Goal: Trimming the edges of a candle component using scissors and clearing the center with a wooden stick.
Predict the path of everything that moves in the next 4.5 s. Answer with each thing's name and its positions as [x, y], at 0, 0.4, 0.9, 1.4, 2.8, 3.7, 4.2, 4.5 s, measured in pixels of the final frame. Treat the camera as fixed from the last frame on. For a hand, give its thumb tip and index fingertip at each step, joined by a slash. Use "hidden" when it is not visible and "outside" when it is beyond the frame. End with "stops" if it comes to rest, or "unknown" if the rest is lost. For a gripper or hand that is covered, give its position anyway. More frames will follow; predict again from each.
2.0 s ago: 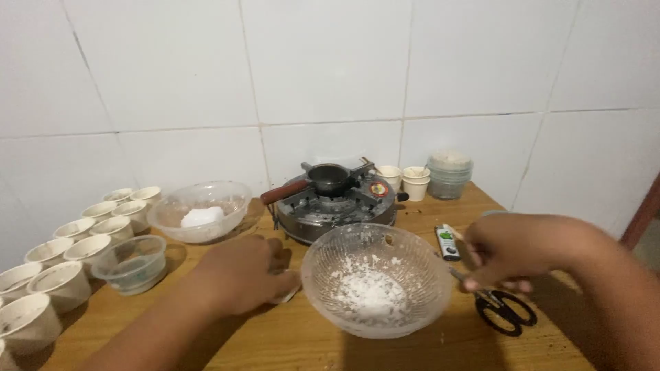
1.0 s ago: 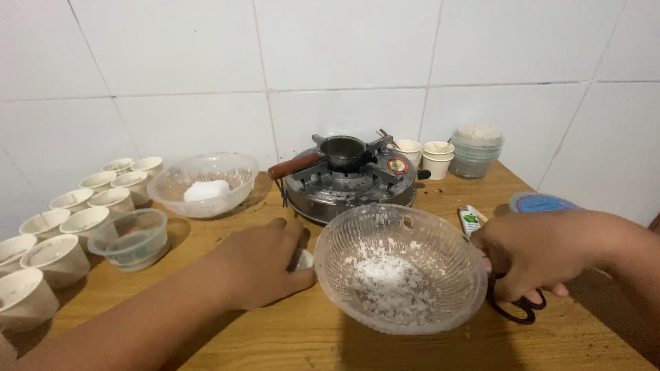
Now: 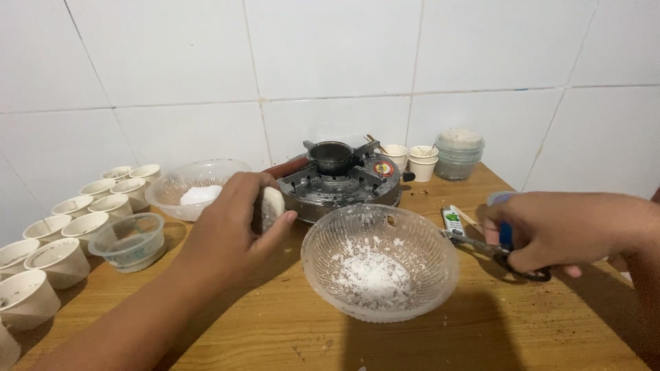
black-handled scissors: [497, 255] [470, 166] [419, 191] [416, 211] [409, 226] [411, 224] [419, 217] [415, 218]
round white wax disc: [270, 209] [334, 174] [346, 189] [354, 194] [356, 197] [354, 192] [357, 189] [361, 188]
left hand: [290, 216]/[278, 193] [369, 190]/[350, 165] [357, 203]/[353, 182] [365, 211]/[350, 165] [363, 208]/[345, 180] [359, 202]/[337, 177] [364, 194]/[333, 182] [370, 199]/[345, 167]
right hand: [520, 258]/[504, 248] [481, 200]/[454, 163] [424, 233]/[420, 183] [408, 251]/[403, 211] [404, 254]/[386, 212] [401, 255]/[384, 211] [407, 252]/[387, 206] [404, 252]/[389, 206]

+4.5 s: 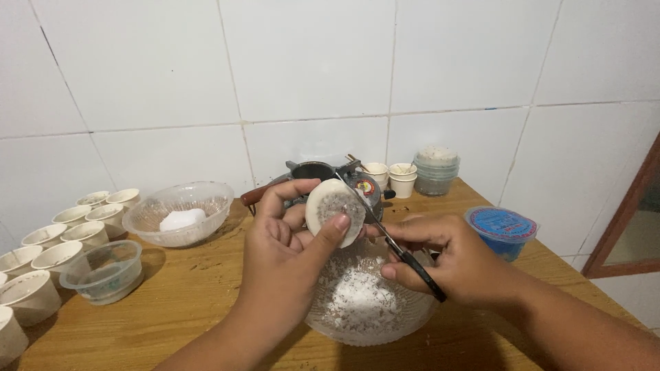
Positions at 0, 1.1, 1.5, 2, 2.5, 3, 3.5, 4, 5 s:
round white wax disc: [335, 211] [324, 210] [326, 209] [328, 210] [326, 210] [328, 212] [324, 210] stops
left hand: [344, 222]/[319, 191] [332, 213]/[304, 200] [335, 214]/[311, 195] [335, 215]/[306, 203] [336, 214]/[304, 207] [338, 214]/[306, 205] [332, 215]/[300, 202] [330, 212]/[304, 193] [328, 214]/[305, 194]
right hand: [382, 272]/[365, 227] [381, 265]/[362, 239] [379, 273]/[359, 236] [378, 271]/[363, 227] [376, 268]/[358, 234] [373, 264]/[358, 238] [373, 266]/[356, 243] [372, 272]/[353, 237] [368, 266]/[354, 232]

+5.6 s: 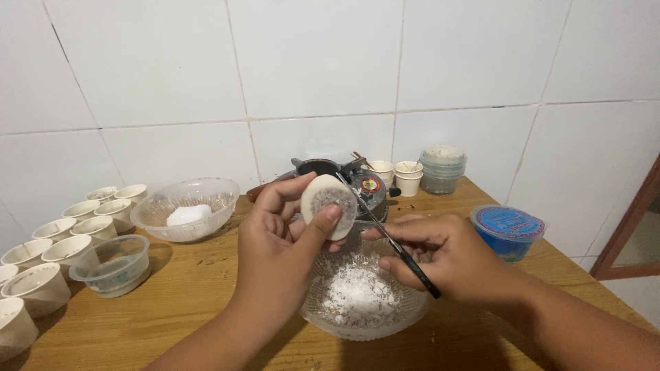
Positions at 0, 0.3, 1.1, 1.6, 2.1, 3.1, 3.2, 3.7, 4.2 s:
black-handled scissors: [389, 237] [388, 237] [389, 239] [387, 237] [388, 236] [411, 224] [410, 213] stops
round white wax disc: [329, 207] [327, 206] [328, 207] [329, 207] [326, 208] [337, 194] [329, 195] [331, 201] [337, 207]
left hand: [336, 211]/[319, 182] [334, 211]/[319, 181] [330, 210]/[316, 186] [330, 207]/[324, 179] [327, 205]/[305, 183] [343, 202]/[335, 173] [337, 206]/[324, 175] [328, 202]/[333, 170] [334, 205]/[339, 187]
right hand: [380, 266]/[362, 230] [378, 265]/[363, 233] [378, 268]/[361, 233] [379, 264]/[363, 229] [378, 263]/[365, 231] [396, 249]/[390, 220] [405, 246]/[398, 212] [411, 237]/[399, 205] [416, 237]/[399, 198]

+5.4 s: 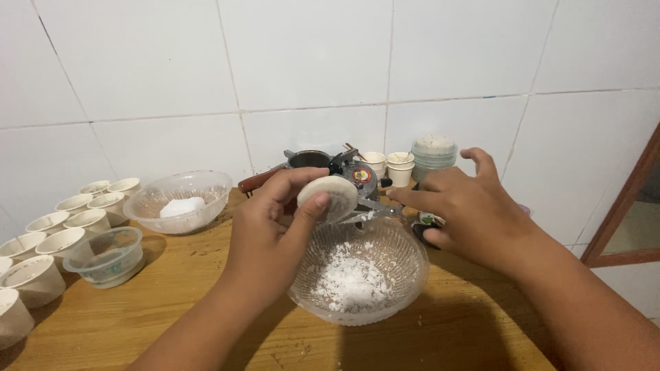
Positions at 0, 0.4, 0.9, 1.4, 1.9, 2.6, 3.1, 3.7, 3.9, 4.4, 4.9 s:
black-handled scissors: [392, 212] [392, 202] [391, 200] [391, 205] [402, 215] [403, 208] [405, 207] [408, 198] [405, 201] [426, 186] [384, 221]
round white wax disc: [328, 199] [343, 200] [344, 199] [359, 214] [361, 209] [352, 194] [349, 189] [343, 185] [345, 190] [310, 177] [333, 190]
left hand: [324, 196]/[327, 175] [330, 214]/[339, 193] [338, 215]/[344, 200] [356, 229]/[359, 222] [352, 221]/[358, 223] [337, 212]/[347, 205] [335, 211]/[342, 205] [327, 203]/[333, 199] [327, 206]/[338, 204] [294, 188]/[278, 184] [332, 198]/[325, 157]
right hand: [432, 234]/[394, 198] [432, 208]/[398, 181] [428, 227]/[393, 181] [433, 228]/[394, 185] [410, 239]/[387, 208] [424, 234]/[390, 196] [419, 233]/[393, 201] [409, 236]/[398, 188] [407, 239]/[399, 191] [407, 214]/[402, 185] [369, 251]/[359, 228]

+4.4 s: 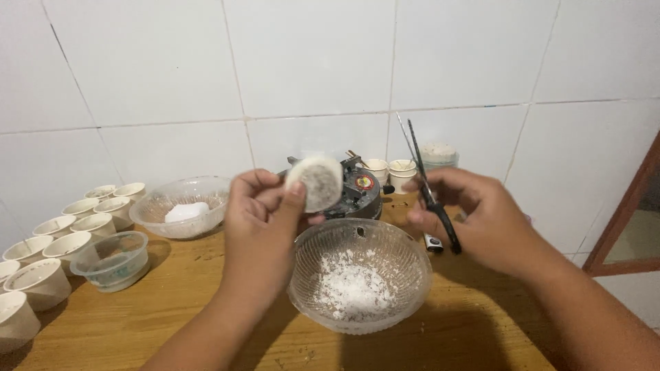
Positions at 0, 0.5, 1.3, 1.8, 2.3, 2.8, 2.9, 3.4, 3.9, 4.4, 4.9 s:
black-handled scissors: [428, 194] [387, 228] [384, 234] [383, 230] [384, 236] stops
round white wax disc: [315, 183] [336, 196] [335, 202] [332, 199] [334, 200] [327, 200] [327, 199] [330, 199] [330, 200] [325, 198] [335, 205]
left hand: [298, 194]/[283, 190] [336, 204]/[329, 164] [339, 209]/[324, 180] [334, 204]/[321, 175] [333, 205]/[321, 178] [328, 204]/[312, 179] [327, 203]/[311, 179] [331, 204]/[320, 175] [330, 203]/[319, 176] [324, 200]/[312, 174] [337, 206]/[327, 184]
right hand: [409, 220]/[404, 192] [372, 256]/[362, 234] [367, 257]/[353, 227] [371, 252]/[358, 225] [370, 257]/[353, 230] [375, 257]/[356, 237] [376, 258]/[357, 233] [367, 260]/[351, 233] [372, 256]/[354, 232] [375, 256]/[359, 235] [367, 259]/[353, 233]

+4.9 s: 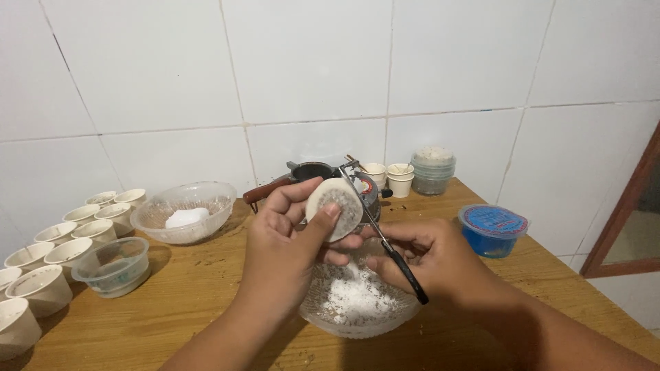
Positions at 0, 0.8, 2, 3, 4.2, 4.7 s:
left hand: [337, 210]/[326, 189] [325, 205]/[309, 189] [334, 208]/[322, 189] [339, 211]/[333, 190] [337, 209]/[327, 190] [342, 213]/[335, 194]
right hand: [367, 262]/[352, 236] [382, 266]/[360, 240] [370, 260]/[357, 246] [368, 262]/[356, 248] [369, 261]/[362, 258] [362, 264]/[360, 257]

